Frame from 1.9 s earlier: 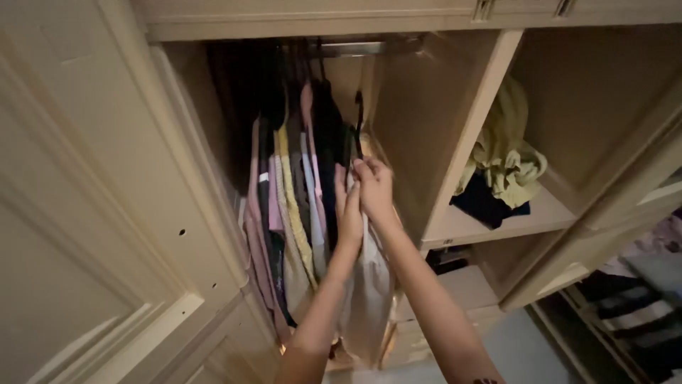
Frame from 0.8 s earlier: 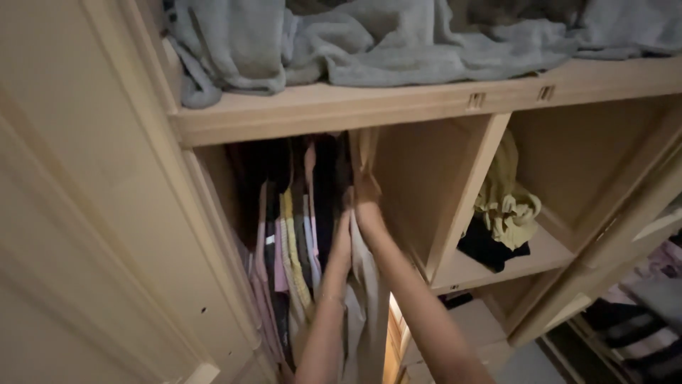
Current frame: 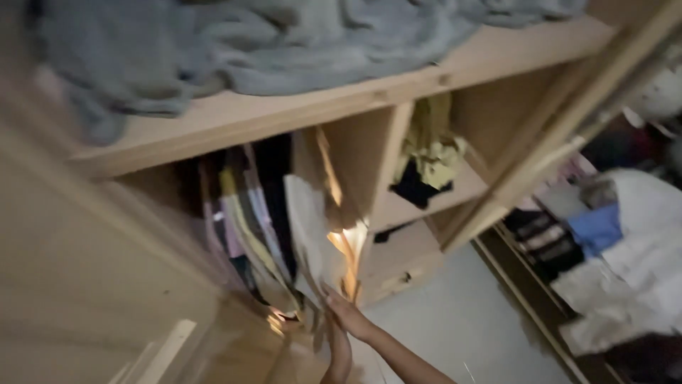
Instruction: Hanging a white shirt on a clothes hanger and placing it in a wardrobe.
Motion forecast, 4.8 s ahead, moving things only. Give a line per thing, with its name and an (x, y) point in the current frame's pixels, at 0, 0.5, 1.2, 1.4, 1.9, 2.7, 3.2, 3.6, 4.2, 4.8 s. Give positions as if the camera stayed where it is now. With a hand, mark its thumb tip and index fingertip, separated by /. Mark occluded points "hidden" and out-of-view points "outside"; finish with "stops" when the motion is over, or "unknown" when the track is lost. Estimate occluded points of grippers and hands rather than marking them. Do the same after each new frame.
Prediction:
white collared shirt: (650, 272) (650, 272) (650, 272) (650, 272) (650, 272) (650, 272) (650, 272) (650, 272) (650, 272) outside
crumpled white shirt: (652, 219) (652, 219) (652, 219) (652, 219) (652, 219) (652, 219) (652, 219) outside outside outside
left hand: (340, 299)/(338, 285) (460, 311)/(470, 310) outside outside outside outside outside outside (660, 238)/(653, 235) outside
right hand: (331, 297)/(325, 285) (492, 323)/(484, 310) outside outside outside outside outside outside outside outside

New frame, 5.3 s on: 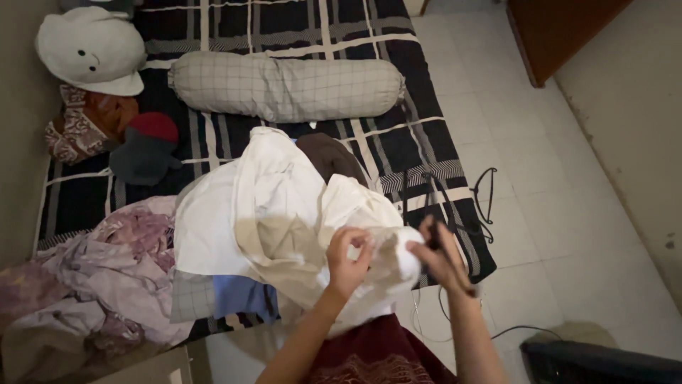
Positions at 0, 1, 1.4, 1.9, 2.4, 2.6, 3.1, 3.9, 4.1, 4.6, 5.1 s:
black plastic hanger: (439, 233) (467, 203) (476, 214) (452, 209) (414, 224) (479, 213) (486, 218) (427, 263) (439, 255) (489, 237) (477, 224)
white collared shirt: (368, 251) (394, 254) (408, 254) (379, 253) (404, 278) (409, 258) (432, 259) (390, 275) (397, 282) (419, 259) (415, 261)
left hand: (377, 245)/(371, 231) (362, 239)/(351, 241) (368, 219)/(354, 219) (404, 227)/(409, 222) (381, 238)/(393, 226) (382, 241)/(395, 218) (380, 223)/(379, 218) (372, 235)/(374, 233) (373, 253)/(370, 243) (389, 226)/(385, 212) (401, 237)/(387, 215)
right hand: (408, 248)/(426, 239) (447, 216)/(448, 209) (452, 220)/(445, 219) (441, 209)/(430, 216) (410, 243)/(402, 233) (461, 226)/(461, 227) (475, 230)/(474, 221) (419, 264)/(404, 240) (434, 250)/(440, 254) (457, 228)/(478, 236) (462, 220)/(477, 230)

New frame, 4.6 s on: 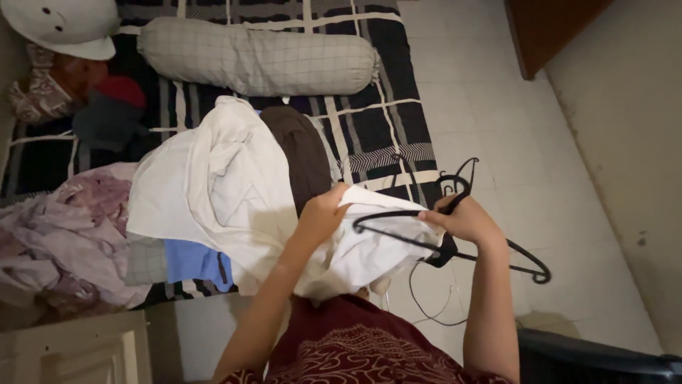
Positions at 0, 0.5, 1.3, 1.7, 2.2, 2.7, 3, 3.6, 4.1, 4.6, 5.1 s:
black plastic hanger: (445, 226) (437, 212) (414, 203) (386, 205) (335, 191) (310, 197) (315, 198) (313, 182) (321, 192) (364, 186) (375, 181)
white collared shirt: (371, 240) (364, 240) (356, 238) (351, 242) (322, 241) (323, 239) (332, 234) (336, 219) (319, 232) (313, 237) (325, 237)
left hand: (352, 204)/(349, 189) (356, 215)/(347, 191) (341, 212)/(330, 206) (335, 214)/(333, 199) (271, 206)/(275, 194) (253, 213)/(257, 202) (259, 215)/(259, 205) (259, 207)/(256, 199) (266, 216)/(266, 205) (256, 223)/(259, 207) (307, 199)/(299, 180)
right hand: (419, 215)/(440, 226) (427, 208)/(441, 220) (401, 199)/(418, 206) (369, 206)/(386, 204) (406, 208)/(401, 193) (406, 183)/(405, 184) (430, 173)/(429, 166) (359, 258)/(350, 227) (372, 189)/(376, 158) (379, 155)/(378, 171) (407, 149)/(400, 160)

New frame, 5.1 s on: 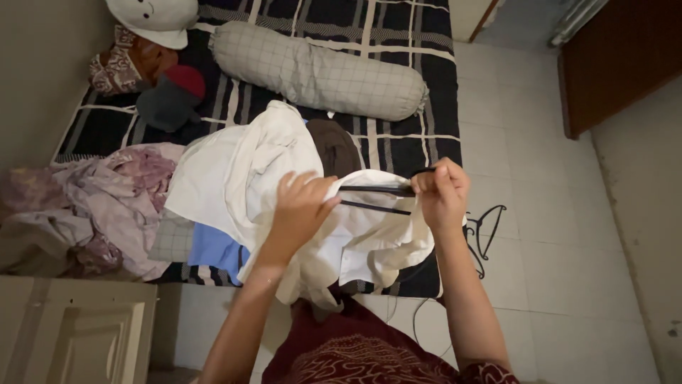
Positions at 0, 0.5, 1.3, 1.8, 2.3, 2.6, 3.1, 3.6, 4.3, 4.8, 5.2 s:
black plastic hanger: (407, 194) (396, 200) (345, 188) (323, 189) (363, 210) (383, 204) (437, 175) (399, 185) (323, 193) (327, 199) (332, 197)
white collared shirt: (350, 240) (362, 241) (343, 232) (362, 239) (351, 259) (353, 256) (373, 242) (347, 251) (328, 259) stops
left hand: (339, 200)/(334, 182) (368, 206)/(362, 193) (321, 193)/(313, 182) (299, 196)/(284, 182) (345, 213)/(339, 205) (290, 208)/(320, 210) (302, 274)/(297, 263) (283, 283)/(266, 244) (266, 231)/(260, 226) (268, 230)/(264, 222) (279, 222)/(272, 199)
right hand: (445, 169)/(435, 178) (414, 168)/(406, 174) (376, 233)/(376, 219) (431, 247)/(418, 229) (368, 207)/(374, 188) (387, 196)/(392, 196) (438, 164)/(443, 167) (392, 174)/(399, 176) (367, 202)/(383, 189) (333, 202)/(340, 185) (328, 197)/(337, 193)

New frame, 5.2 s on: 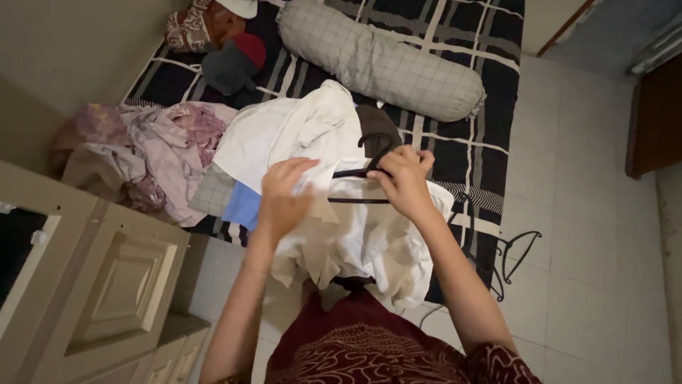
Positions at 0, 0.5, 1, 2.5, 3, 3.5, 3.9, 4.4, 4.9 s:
black plastic hanger: (369, 177) (380, 174) (380, 176) (328, 135) (281, 137) (250, 135) stops
white collared shirt: (357, 237) (362, 240) (362, 238) (324, 221) (312, 229) (299, 239) (293, 240) (295, 244) (299, 239)
left hand: (317, 188)/(317, 163) (342, 193)/(340, 189) (341, 183)/(324, 182) (298, 156)/(284, 160) (273, 170)/(265, 161) (280, 209)/(272, 208) (278, 214)/(274, 210) (276, 206)/(272, 207) (286, 219)/(281, 213)
right hand: (369, 175)/(379, 173) (384, 169)/(392, 168) (398, 176)/(406, 162) (367, 207)/(372, 208) (314, 243)/(310, 217) (310, 218)/(316, 204) (299, 228)/(291, 216) (301, 201)/(303, 200) (301, 217)/(303, 212)

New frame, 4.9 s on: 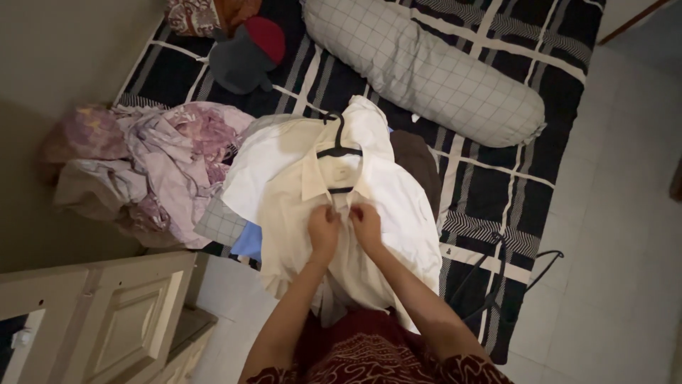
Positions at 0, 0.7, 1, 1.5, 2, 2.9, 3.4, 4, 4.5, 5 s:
left hand: (335, 213)/(331, 207) (338, 221)/(336, 214) (343, 220)/(340, 215) (338, 201)/(333, 198) (343, 202)/(338, 202) (348, 204)/(344, 203) (344, 204)/(345, 201) (339, 197)/(337, 203) stops
right hand: (351, 212)/(352, 207) (352, 218)/(354, 217) (355, 217)/(357, 217) (362, 198)/(361, 194) (356, 197)/(355, 199) (352, 198)/(351, 199) (349, 197)/(347, 199) (346, 201)/(344, 199) (343, 207)/(345, 201) (345, 210)/(342, 198)

